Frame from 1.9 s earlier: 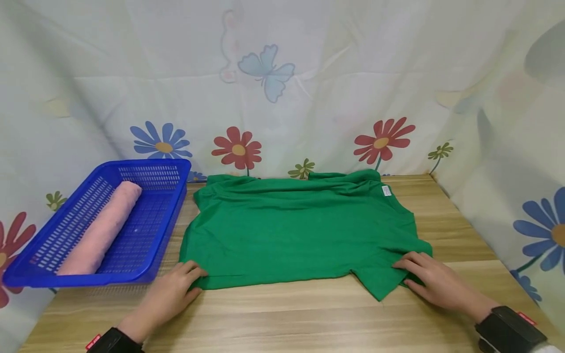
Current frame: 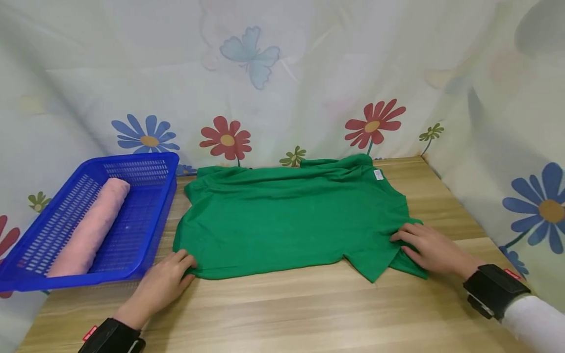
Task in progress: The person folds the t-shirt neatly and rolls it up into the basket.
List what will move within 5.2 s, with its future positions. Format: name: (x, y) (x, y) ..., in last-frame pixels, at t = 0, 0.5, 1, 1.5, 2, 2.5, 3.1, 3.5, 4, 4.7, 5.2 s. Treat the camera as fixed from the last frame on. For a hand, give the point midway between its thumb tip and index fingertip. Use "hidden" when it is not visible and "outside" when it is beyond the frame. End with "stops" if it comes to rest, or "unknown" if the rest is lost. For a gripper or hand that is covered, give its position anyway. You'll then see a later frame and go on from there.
left hand: (202, 269) (201, 269) (200, 270) (195, 266) (195, 267) (185, 263) (179, 274) (178, 260) (183, 232) (189, 217) (193, 205)
right hand: (397, 243) (398, 252) (402, 245) (402, 238) (409, 237) (418, 240) (424, 255) (417, 243) (406, 207) (382, 178) (366, 171)

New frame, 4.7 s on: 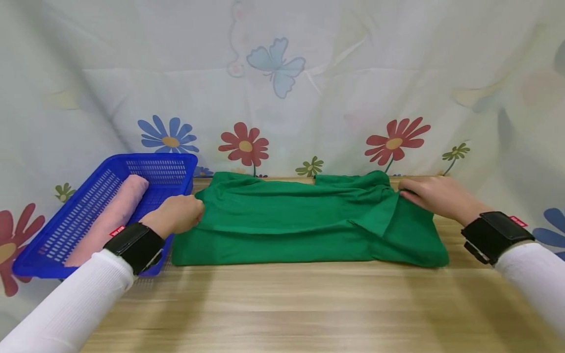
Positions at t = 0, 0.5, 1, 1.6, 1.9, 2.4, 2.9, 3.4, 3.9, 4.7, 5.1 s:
green t-shirt: (307, 221) (306, 218) (305, 218) (305, 217) (304, 218) (304, 218) (304, 218) (304, 219) (304, 219) (306, 231) (306, 238)
left hand: (204, 220) (208, 208) (213, 205) (224, 207) (248, 216) (275, 234) (277, 234) (271, 223) (253, 220) (252, 233) (252, 240)
right hand: (403, 195) (386, 186) (378, 183) (371, 182) (368, 201) (358, 202) (338, 196) (353, 205) (384, 216) (390, 234) (394, 241)

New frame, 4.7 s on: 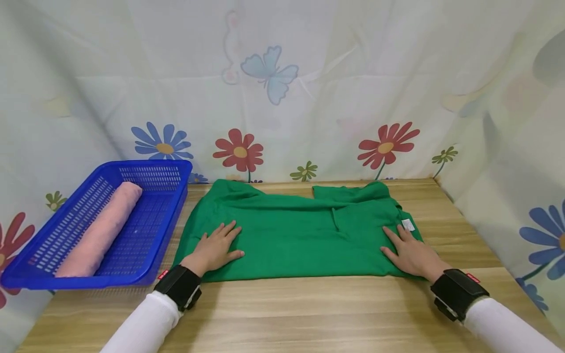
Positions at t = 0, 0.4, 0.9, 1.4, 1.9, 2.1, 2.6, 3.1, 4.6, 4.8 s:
left hand: (248, 237) (247, 245) (250, 230) (248, 204) (246, 193) (248, 190) (244, 191) (236, 183) (222, 202) (221, 205)
right hand: (384, 236) (387, 243) (389, 226) (359, 201) (342, 193) (339, 193) (339, 195) (345, 184) (382, 184) (374, 175)

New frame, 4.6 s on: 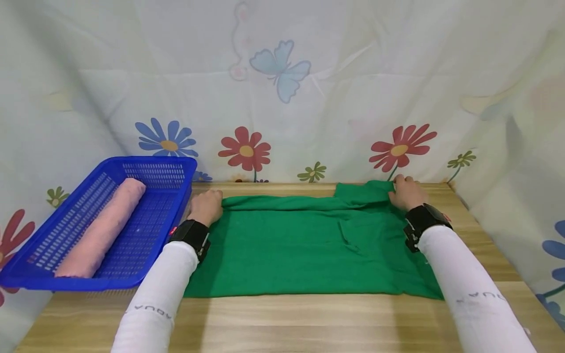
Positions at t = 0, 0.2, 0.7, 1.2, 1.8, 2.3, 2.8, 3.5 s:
left hand: (226, 202) (226, 205) (224, 212) (221, 214) (217, 204) (215, 188) (213, 179) unknown
right hand: (394, 188) (386, 179) (370, 183) (371, 185) (384, 183) (391, 182) (397, 158) unknown

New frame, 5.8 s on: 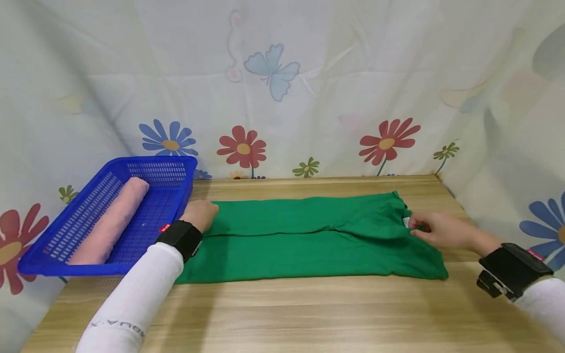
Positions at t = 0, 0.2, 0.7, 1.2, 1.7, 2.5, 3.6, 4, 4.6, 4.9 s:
left hand: (218, 215) (223, 221) (248, 233) (263, 236) (271, 238) stops
right hand: (412, 233) (413, 242) (409, 263) (385, 235) (369, 225) (353, 245) (394, 195) (397, 200) (398, 185) (395, 187)

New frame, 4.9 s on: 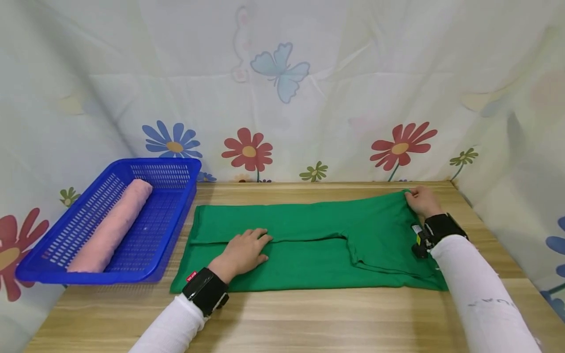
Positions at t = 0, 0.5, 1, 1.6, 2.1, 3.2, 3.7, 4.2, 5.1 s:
right hand: (409, 193) (405, 198) (408, 195) (388, 219) (378, 215) (368, 207) (361, 208) unknown

